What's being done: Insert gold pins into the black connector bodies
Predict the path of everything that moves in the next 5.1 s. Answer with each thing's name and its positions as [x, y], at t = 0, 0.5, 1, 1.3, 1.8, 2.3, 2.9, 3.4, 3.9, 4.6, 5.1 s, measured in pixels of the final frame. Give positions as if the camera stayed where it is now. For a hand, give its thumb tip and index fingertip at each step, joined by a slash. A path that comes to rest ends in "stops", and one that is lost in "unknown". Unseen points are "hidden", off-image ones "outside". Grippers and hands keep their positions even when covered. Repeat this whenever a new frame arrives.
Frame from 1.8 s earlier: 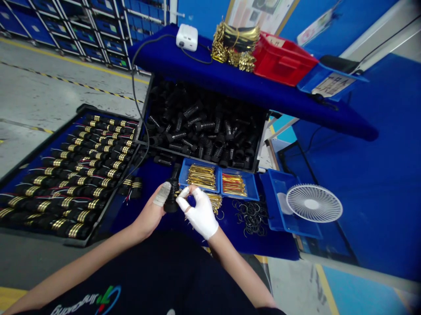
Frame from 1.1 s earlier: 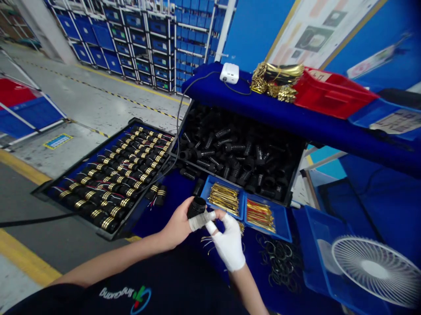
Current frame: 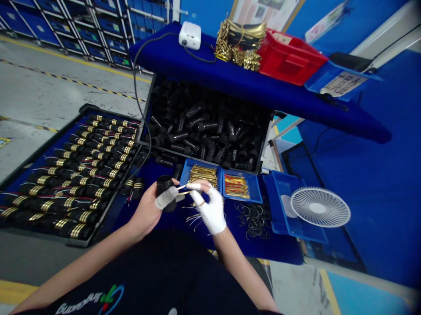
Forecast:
black connector body: [166, 192] [176, 197] [176, 198] [184, 200] [187, 210] [178, 210] [181, 225] [173, 205] [170, 203] [167, 211] [170, 208]
gold pin with white wire: [186, 193] [197, 193] [202, 198] [204, 209] [158, 233] [157, 235] [161, 243] [164, 174] [173, 204] [172, 211] [184, 199]
gold pin with black wire: [185, 186] [196, 189] [198, 194] [203, 198] [157, 230] [156, 233] [165, 240] [180, 178] [178, 200] [175, 207] [184, 196]
gold pin with red wire: hidden hidden hidden hidden hidden hidden hidden hidden hidden [239, 179] [256, 187]
left hand: [176, 189]/[175, 184] [181, 193]/[178, 184] [183, 199]/[176, 186] [186, 200]/[187, 187] [187, 199]/[185, 199] [187, 203]/[184, 202] [185, 212]/[185, 217] [174, 185]/[181, 189] [170, 183]/[179, 190] [168, 191]/[177, 200] [166, 193]/[175, 196]
right hand: [194, 189]/[190, 186] [188, 193]/[189, 197] [185, 197]/[190, 201] [195, 191]/[197, 197] [195, 195]/[196, 200] [230, 196]/[220, 213] [205, 201]/[197, 216] [234, 181]/[231, 179] [230, 181]/[229, 180] [242, 175]/[240, 173] [272, 176]/[271, 181]

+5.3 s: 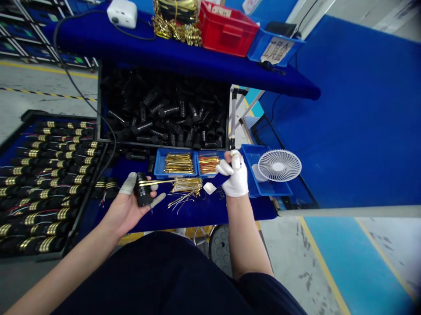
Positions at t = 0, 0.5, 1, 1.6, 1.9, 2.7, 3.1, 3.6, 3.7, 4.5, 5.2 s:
black connector body: [143, 190] [161, 194] [159, 193] [191, 201] [194, 201] [148, 209] [143, 217] [149, 230] [154, 236] [180, 204] [181, 202]
gold pin with white wire: [156, 184] [169, 194] [182, 190] [214, 200] [199, 231] [117, 243] [113, 243] [120, 255] [126, 256] hidden hidden
gold pin with black wire: [156, 181] [169, 190] [182, 185] [211, 193] [201, 229] [116, 239] [113, 240] [119, 251] [125, 252] hidden hidden
gold pin with red wire: [222, 163] [170, 187] [189, 188] [210, 190] [202, 222] [115, 236] [113, 236] [119, 247] [125, 248] hidden hidden
left hand: [137, 175]/[150, 178] [157, 180]/[169, 180] [171, 187]/[169, 182] [196, 200]/[188, 187] [196, 192]/[194, 184] [154, 200]/[153, 197] [146, 207]/[147, 206] [155, 223]/[156, 220] [161, 230]/[162, 225] [187, 203]/[182, 202] [184, 199]/[181, 202]
right hand: [232, 153]/[229, 156] [173, 196]/[175, 198] unknown

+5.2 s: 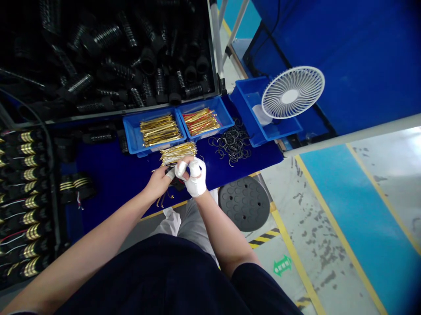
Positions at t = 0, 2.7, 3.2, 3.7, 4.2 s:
black connector body: [176, 178] [150, 168] [147, 167] [138, 175] [157, 177]
left hand: [177, 173]/[175, 178] [151, 155]/[151, 151] [149, 147]/[149, 146] [150, 158]/[147, 157] [161, 165]/[171, 164]
right hand: [192, 163]/[181, 175] [149, 183]/[156, 164] [157, 179]/[154, 174] [173, 193]/[157, 185] [208, 162]/[203, 156]

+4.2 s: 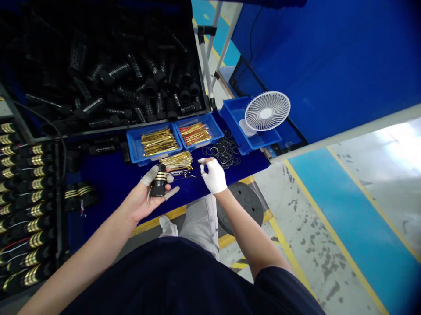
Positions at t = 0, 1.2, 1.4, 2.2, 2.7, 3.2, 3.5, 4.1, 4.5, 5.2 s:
black connector body: [159, 180] [176, 191] [183, 191] [175, 187] [173, 179] [177, 181] [179, 183] [170, 181] [166, 176] [165, 185]
thin metal ring clip: [202, 163] [183, 182] [184, 184] hidden hidden hidden hidden hidden hidden hidden
thin metal ring clip: hidden hidden hidden [210, 153] [199, 162] [188, 178] [184, 177] hidden hidden hidden
thin metal ring clip: hidden hidden hidden hidden hidden hidden hidden [204, 149] [182, 173] [178, 180]
left hand: [162, 170]/[170, 169] [187, 193]/[185, 170] [185, 193]/[185, 170] [171, 174]/[184, 174] [183, 178]/[176, 164] unknown
right hand: [202, 168]/[198, 163] [185, 189]/[185, 176] [180, 194]/[181, 178] [208, 156]/[208, 153] [207, 162]/[205, 161] [191, 183]/[191, 178] [182, 188]/[181, 172] [203, 151]/[204, 146] [189, 171]/[186, 170] [173, 189]/[173, 174]

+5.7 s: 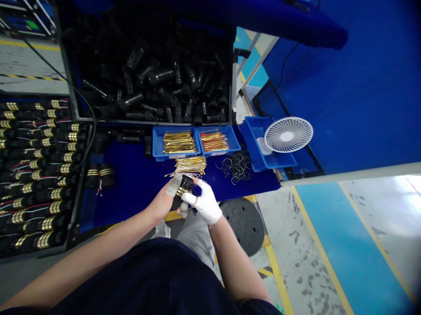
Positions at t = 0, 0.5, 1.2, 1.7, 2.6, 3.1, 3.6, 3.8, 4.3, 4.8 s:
black connector body: [182, 191] [173, 192] [119, 173] stops
black connector body: [129, 138] [129, 138] [124, 138] [133, 154] [166, 195] [165, 190] [170, 214] [176, 206] [188, 209] [171, 193]
gold pin with white wire: hidden hidden [210, 177] [205, 183] [175, 190] [182, 184] [192, 206] [193, 211] [161, 225] [156, 210]
right hand: [181, 193]/[182, 179] [180, 193]/[181, 182] [220, 179]/[221, 177] [199, 193]/[195, 187] [177, 192]/[179, 192] [181, 188]/[182, 185] [181, 204]/[181, 200] [189, 194]/[193, 199] [195, 193]/[195, 196] [212, 181]/[200, 191]

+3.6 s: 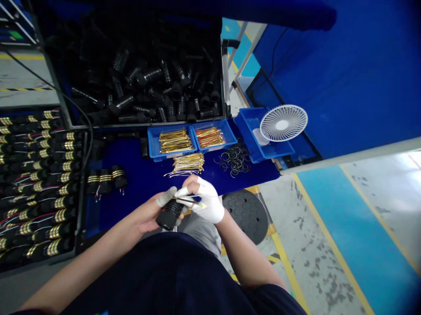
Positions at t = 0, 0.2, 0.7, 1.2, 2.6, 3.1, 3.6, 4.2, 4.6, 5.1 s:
black connector body: [170, 213] [178, 205] [193, 208] [174, 193] [133, 192] [119, 186] [120, 187] [123, 186] [151, 212] [168, 195]
gold pin with white wire: [189, 203] [191, 207] [162, 224] [157, 210] [132, 187] [144, 171] [147, 179] [138, 164] hidden hidden
gold pin with black wire: hidden hidden hidden hidden [162, 141] [194, 128] [149, 174] [144, 160] [164, 192] [144, 207]
left hand: [175, 188]/[183, 197] [176, 191]/[184, 190] [186, 197]/[185, 196] [178, 190]/[175, 188] [135, 170]/[147, 180] [125, 171]/[133, 171] [128, 166]/[147, 169] [116, 163]/[129, 167] [151, 183]/[161, 185] [164, 188]/[166, 177]
right hand: [179, 202]/[178, 199] [186, 192]/[191, 196] [193, 190]/[194, 193] [208, 177]/[199, 188] [163, 142]/[162, 141] [203, 116]/[203, 118] [152, 181]/[155, 183] [170, 159]/[167, 160] [153, 200]/[153, 197] [171, 184]/[176, 187]

